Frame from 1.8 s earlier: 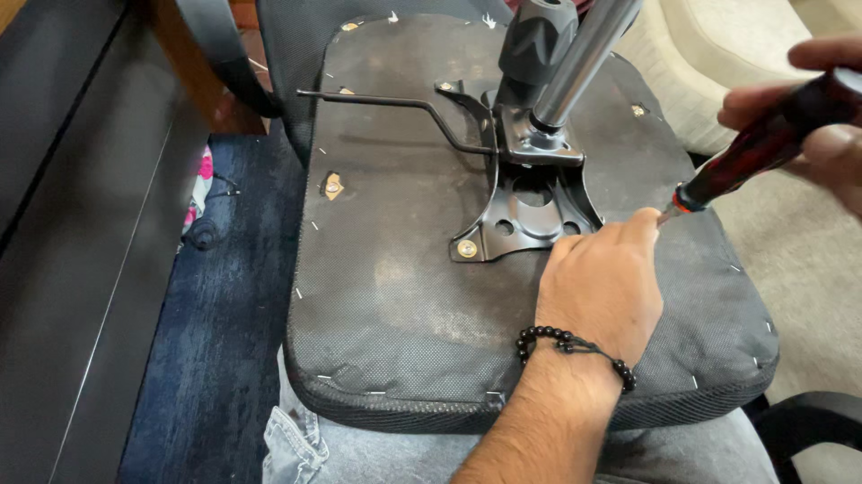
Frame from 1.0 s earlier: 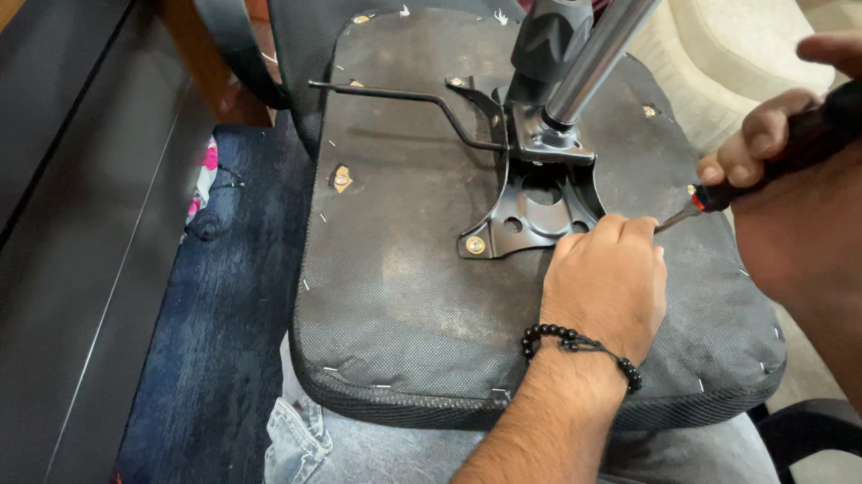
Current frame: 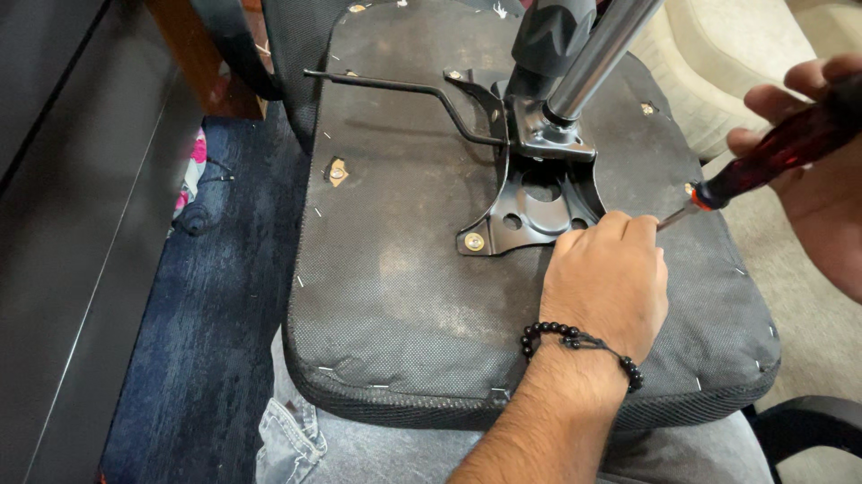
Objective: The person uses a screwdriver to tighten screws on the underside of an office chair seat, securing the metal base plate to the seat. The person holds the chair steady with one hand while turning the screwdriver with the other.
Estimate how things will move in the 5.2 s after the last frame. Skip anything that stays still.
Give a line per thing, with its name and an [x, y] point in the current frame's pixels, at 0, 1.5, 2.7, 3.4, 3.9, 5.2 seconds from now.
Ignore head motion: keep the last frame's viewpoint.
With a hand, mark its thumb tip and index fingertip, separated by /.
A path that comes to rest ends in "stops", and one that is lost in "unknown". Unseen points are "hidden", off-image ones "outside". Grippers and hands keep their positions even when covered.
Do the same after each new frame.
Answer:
red and black screwdriver: [765, 160] [783, 169] [762, 165] [764, 188] [758, 164] [763, 182]
right hand: outside/[830, 98] outside/[826, 104] [839, 93]/[795, 117] [821, 128]/[790, 169] [826, 125]/[779, 142] [843, 99]/[840, 143]

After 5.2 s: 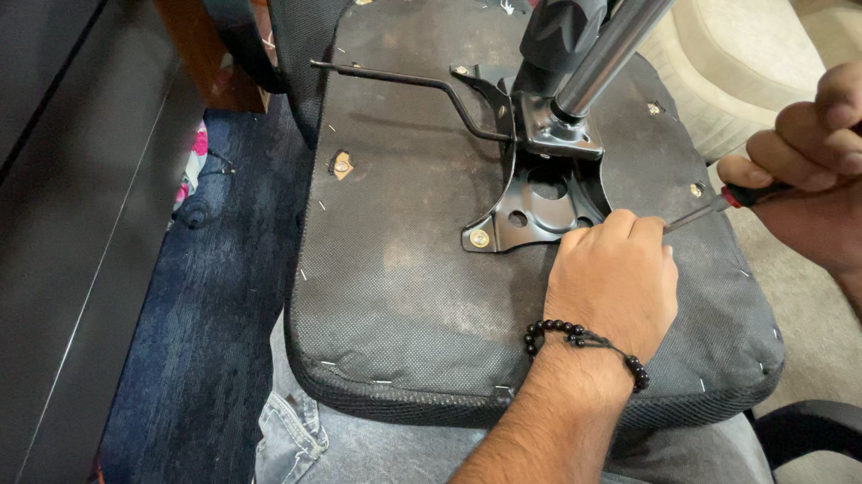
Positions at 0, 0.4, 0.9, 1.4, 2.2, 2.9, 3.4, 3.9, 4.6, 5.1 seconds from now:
red and black screwdriver: [773, 186] [776, 170] [776, 165] [765, 164] [773, 178] [773, 154] [771, 159] [773, 170] [788, 184] [804, 206]
right hand: [857, 103]/[853, 147] outside/[856, 53] outside/[824, 51] [857, 120]/[836, 119] [858, 108]/[839, 121] outside/[843, 108] outside/[839, 108] outside/[838, 84] outside outside

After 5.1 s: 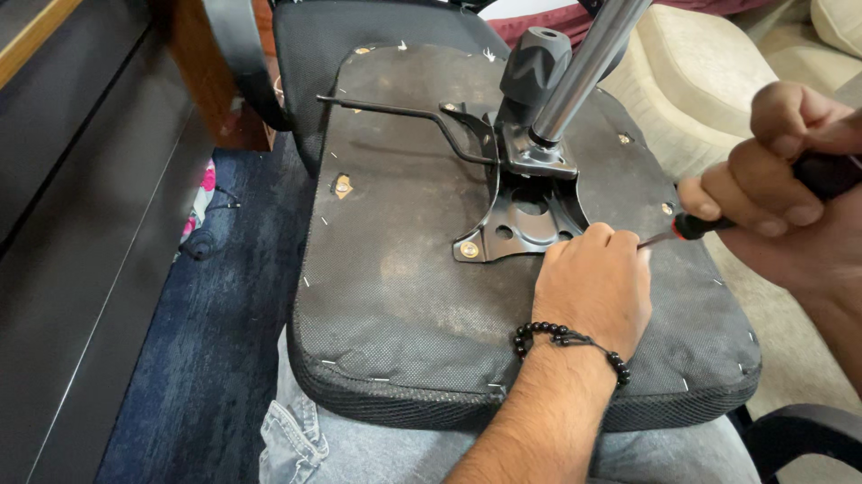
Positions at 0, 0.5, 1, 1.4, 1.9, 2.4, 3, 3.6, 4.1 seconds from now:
red and black screwdriver: [748, 206] [741, 166] [739, 176] [722, 165] [723, 178] [731, 168] [717, 151] [706, 150] [722, 194]
left hand: [651, 252]/[633, 257] [646, 246]/[636, 248] [642, 247]/[632, 250] [622, 257]/[626, 246] [624, 258]/[627, 241] [638, 252]/[633, 241] [642, 250]/[630, 242] [627, 253]/[621, 249] [634, 245]/[632, 237]
right hand: [804, 120]/[807, 170] [815, 70]/[781, 115] [845, 94]/[770, 130] [811, 109]/[760, 126] [801, 136]/[764, 166] [791, 94]/[759, 133] [801, 56]/[751, 115] [794, 83]/[737, 130] [769, 156]/[801, 161]

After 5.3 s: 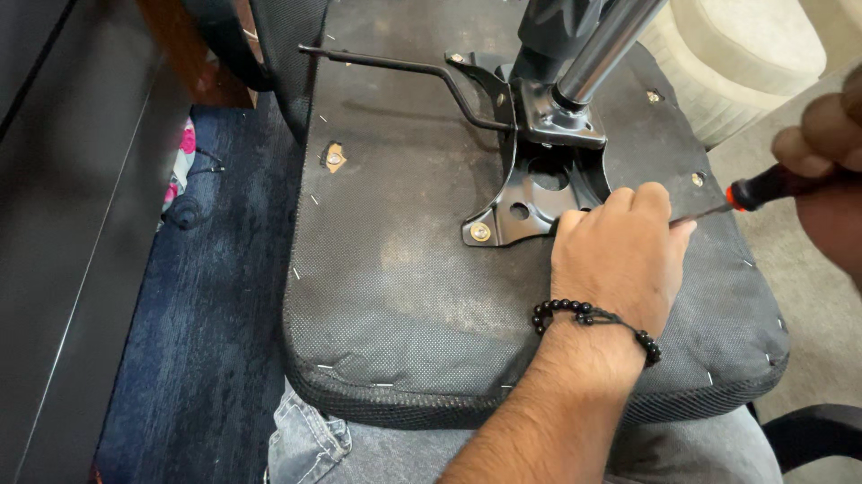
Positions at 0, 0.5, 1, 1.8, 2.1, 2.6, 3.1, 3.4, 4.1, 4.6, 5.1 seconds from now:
red and black screwdriver: hidden [767, 136] [763, 136] [766, 126] [771, 129] [774, 129] [764, 119] [768, 129] [775, 145] [779, 125] [783, 151]
left hand: [697, 226]/[658, 218] [663, 227]/[665, 218] [669, 226]/[660, 225] [672, 225]/[659, 226] [674, 224]/[660, 224] stops

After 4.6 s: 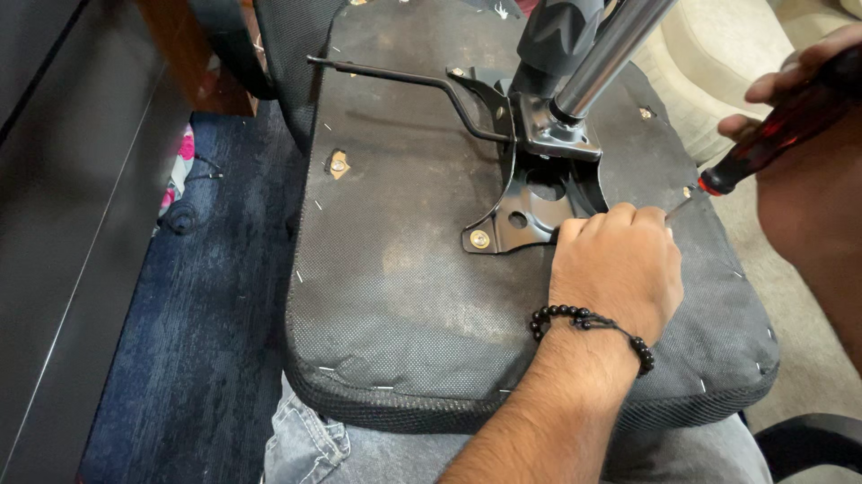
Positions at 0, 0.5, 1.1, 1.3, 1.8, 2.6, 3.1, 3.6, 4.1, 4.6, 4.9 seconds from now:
red and black screwdriver: [765, 141] [769, 165] [766, 164] [767, 165] [751, 161] [773, 178] [746, 147] [759, 149] [749, 156] [757, 152] [770, 183]
right hand: outside/[817, 98] [856, 96]/[823, 110] [860, 73]/[825, 116] outside/[823, 122] [853, 93]/[812, 92] outside/[834, 119] [830, 76]/[801, 86] [855, 97]/[823, 86] [818, 79]/[790, 105] [855, 106]/[814, 113] [859, 118]/[822, 120]

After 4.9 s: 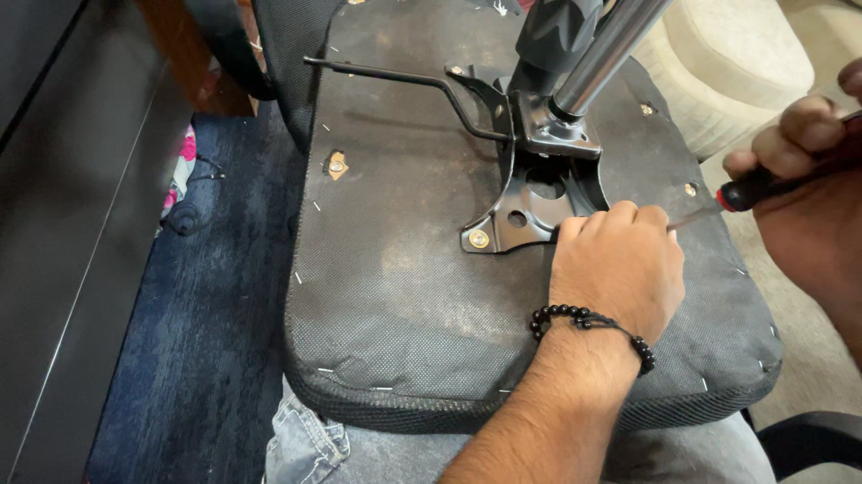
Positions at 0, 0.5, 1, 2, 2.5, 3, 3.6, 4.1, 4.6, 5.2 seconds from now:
red and black screwdriver: [773, 180] [765, 151] [772, 159] [778, 154] [788, 195] [788, 175] [795, 185] [792, 165] [764, 151] [765, 186]
left hand: [675, 237]/[658, 238] [671, 237]/[657, 238] [667, 242]/[658, 233] [673, 250]/[656, 208] [662, 252]/[651, 201] [655, 244]/[660, 227] [636, 267]/[647, 241] [643, 256]/[655, 235] [641, 246]/[648, 235] [666, 239]/[653, 234]
right hand: outside/[826, 115] outside/[827, 112] outside/[823, 113] outside/[816, 109] outside/[835, 164] outside/[846, 121] outside/[815, 129] [743, 105]/[764, 157] [836, 137]/[757, 175] [836, 112]/[786, 162]

